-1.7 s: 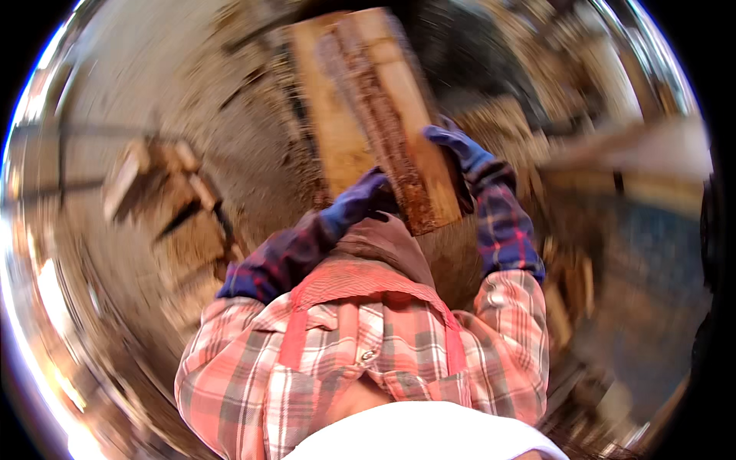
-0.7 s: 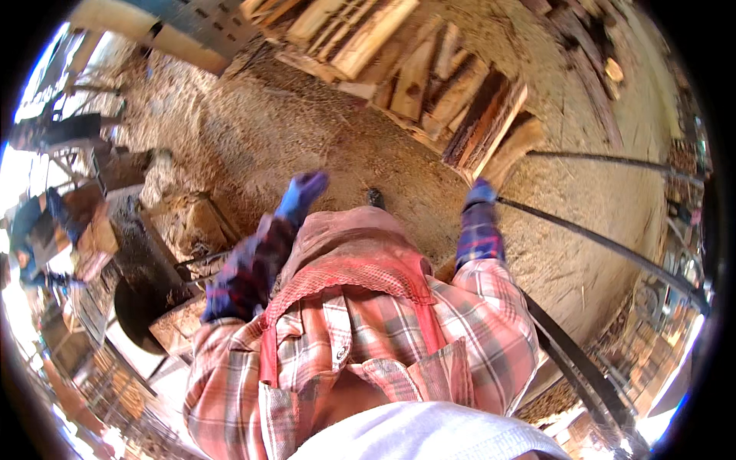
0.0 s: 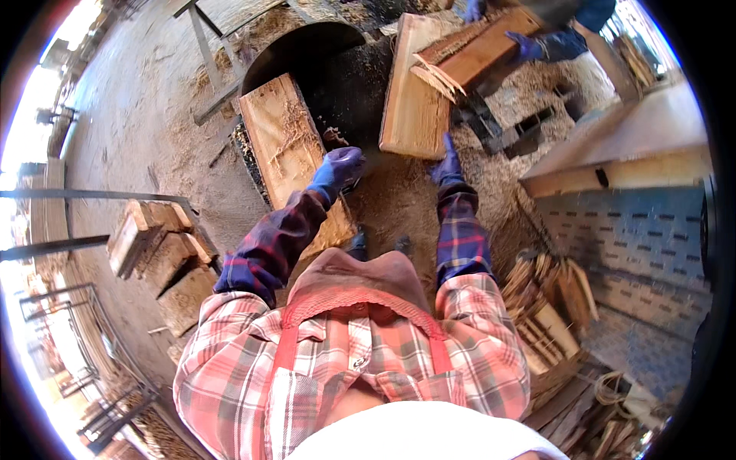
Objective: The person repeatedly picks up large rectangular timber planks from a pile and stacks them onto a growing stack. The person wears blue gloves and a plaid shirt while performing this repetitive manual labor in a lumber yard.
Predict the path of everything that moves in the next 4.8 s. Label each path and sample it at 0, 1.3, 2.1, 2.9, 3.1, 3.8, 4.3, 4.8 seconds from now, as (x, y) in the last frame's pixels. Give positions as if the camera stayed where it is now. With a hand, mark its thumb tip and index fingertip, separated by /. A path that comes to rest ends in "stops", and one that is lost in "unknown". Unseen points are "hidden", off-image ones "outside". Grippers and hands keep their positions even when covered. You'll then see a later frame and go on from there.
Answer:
smooth golden plank: (416, 87) (270, 181) (200, 272) (204, 345) stops
left hand: (357, 152)/(362, 155) (289, 200)/(306, 203) (186, 309)/(194, 296) (305, 272)/(311, 275) (324, 270)/(328, 277) (316, 226)/(322, 233) (341, 226)/(337, 224) (351, 206)/(348, 203)
right hand: (448, 135)/(437, 132) (312, 135)/(314, 138) (164, 254)/(169, 257) (306, 313)/(314, 309) (378, 292)/(374, 293) (421, 256)/(420, 263) (448, 218)/(444, 226) (451, 213)/(445, 218)

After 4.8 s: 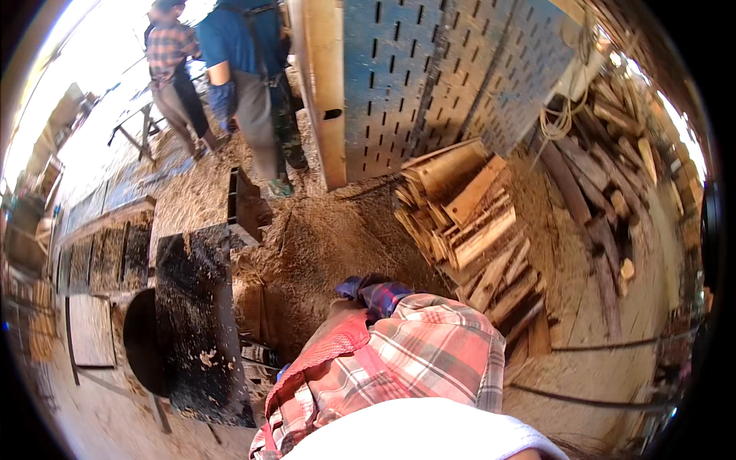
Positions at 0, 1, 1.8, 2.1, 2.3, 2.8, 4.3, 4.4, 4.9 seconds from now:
left hand: (294, 365)/(291, 365) (299, 359)/(297, 359) (299, 360)/(298, 356) (282, 360)/(283, 363) (235, 354)/(238, 353) (243, 384)/(228, 387) (232, 243)/(244, 250) stops
right hand: (336, 289)/(340, 294) (364, 302)/(367, 306) (342, 298)/(348, 300) (333, 303)/(339, 302) (310, 306)/(316, 308) (273, 370)/(277, 369) (202, 222)/(205, 206) stops

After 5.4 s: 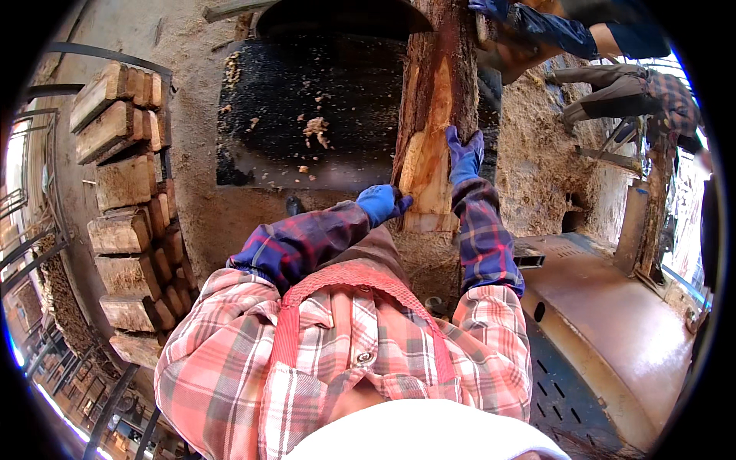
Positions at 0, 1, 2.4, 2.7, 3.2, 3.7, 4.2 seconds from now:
reddish bark slab with pale patch: (436, 129) (334, 313) hidden hidden hidden hidden hidden
narrow bark-edged plank: hidden hidden (400, 157) (275, 142) (255, 124) (261, 134) (264, 201)
thin wood offcut: hidden hidden hidden (550, 102) (420, 165) (411, 64) hidden
left hand: (410, 202)/(397, 204) (334, 296)/(334, 290) (356, 162)/(356, 152) (253, 177)/(248, 155) (355, 189)/(355, 165) (226, 188)/(227, 189) (242, 240)/(257, 245)
right hand: (449, 130)/(478, 131) (322, 337)/(332, 334) (390, 188)/(421, 187) (274, 190)/(307, 173) (393, 203)/(401, 204) (416, 108)/(429, 106) (293, 234)/(290, 228)

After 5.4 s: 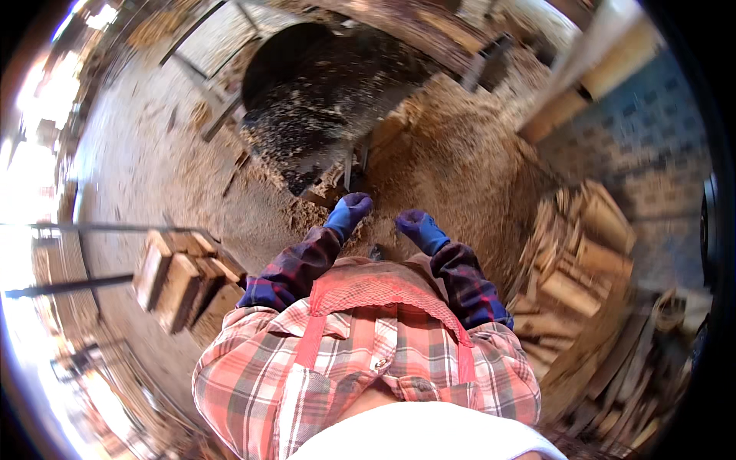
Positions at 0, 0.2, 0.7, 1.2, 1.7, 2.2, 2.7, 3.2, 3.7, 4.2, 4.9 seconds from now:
long bark strip: (420, 23) (420, 23) (420, 23) (394, 6) outside hidden hidden hidden hidden hidden hidden
thick bark-edged slab: (414, 41) (414, 41) (414, 41) (414, 41) (414, 41) (418, 30) (407, 23) (381, 47) (359, 72) (358, 74) (297, 140)
left hand: (368, 203)/(371, 202) (353, 186)/(358, 189) (404, 81)/(406, 88) (447, 43)/(453, 55) outside (433, 44)/(412, 55) (456, 47)/(418, 52) (417, 70)/(380, 74) (383, 99)/(345, 101) (380, 108)/(346, 107) (323, 187)/(298, 174)
right hand: (397, 222)/(400, 219) (380, 169)/(381, 164) (452, 28)/(457, 27) (446, 20)/(449, 19) outside (437, 8)/(432, 17) (432, 4)/(428, 20) (397, 19)/(394, 35) (365, 37)/(367, 45) (362, 41)/(367, 45) (304, 114)/(308, 116)

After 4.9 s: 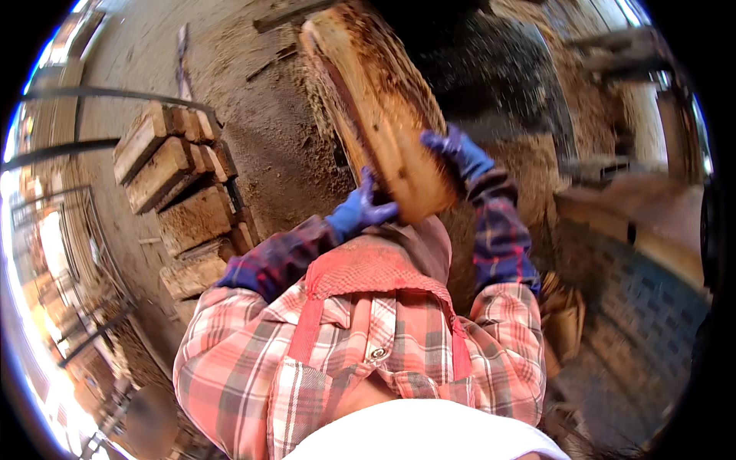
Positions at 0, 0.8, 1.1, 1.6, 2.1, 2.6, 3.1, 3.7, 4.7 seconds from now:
thick bark-edged slab: (379, 113) (412, 406) (411, 393) hidden hidden hidden hidden hidden hidden
wide sawdust-covered plank: hidden hidden (545, 181) (545, 181) (460, 261) (432, 253) (447, 229) (372, 307) (311, 345)
broad rough wood slab: hidden hidden hidden (486, 270) (486, 270) (459, 340) (466, 440) hidden hidden
left hand: (392, 209)/(370, 167) (436, 417)/(437, 417) (421, 308)/(423, 300) (392, 307)/(395, 294) (431, 281)/(423, 266) (416, 270)/(412, 261) (428, 267)/(433, 262) (352, 364)/(356, 351) (272, 347)/(277, 336)
right hand: (423, 133)/(418, 124) (385, 433)/(388, 425) (355, 362)/(356, 364) (456, 313)/(449, 303) (467, 304)/(459, 289) (457, 333)/(461, 324) (459, 416)/(465, 411) (427, 302)/(415, 287) (295, 353)/(290, 342)

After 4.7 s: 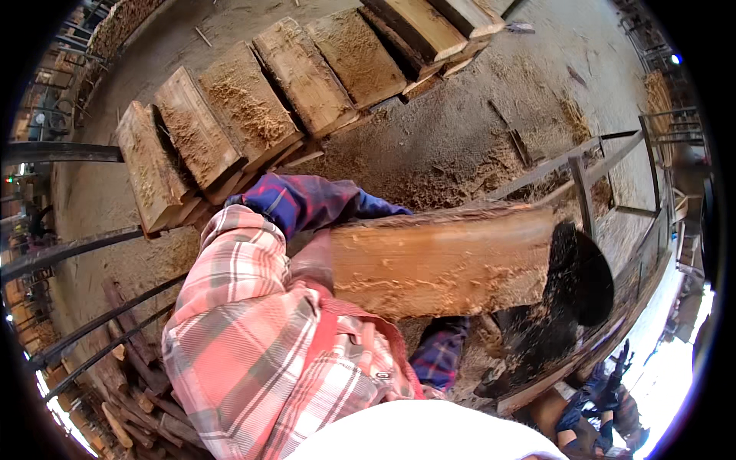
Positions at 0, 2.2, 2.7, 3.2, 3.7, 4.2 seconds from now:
orange bark-edged plank: hidden (406, 415) (300, 426) stops
dark bark-covered slab: hidden (588, 409) (573, 389) (557, 370) (436, 412) (258, 429)
left hand: (406, 196)/(418, 199) (458, 453)/(444, 455) (484, 381)/(475, 380) (533, 334)/(529, 330) (472, 398)/(458, 401) (363, 450)/(361, 444)
right hand: (495, 267)/(479, 245) (340, 414)/(342, 411) (342, 407)/(348, 402) (517, 366)/(513, 361) (398, 412)/(395, 408) (249, 407)/(239, 402)

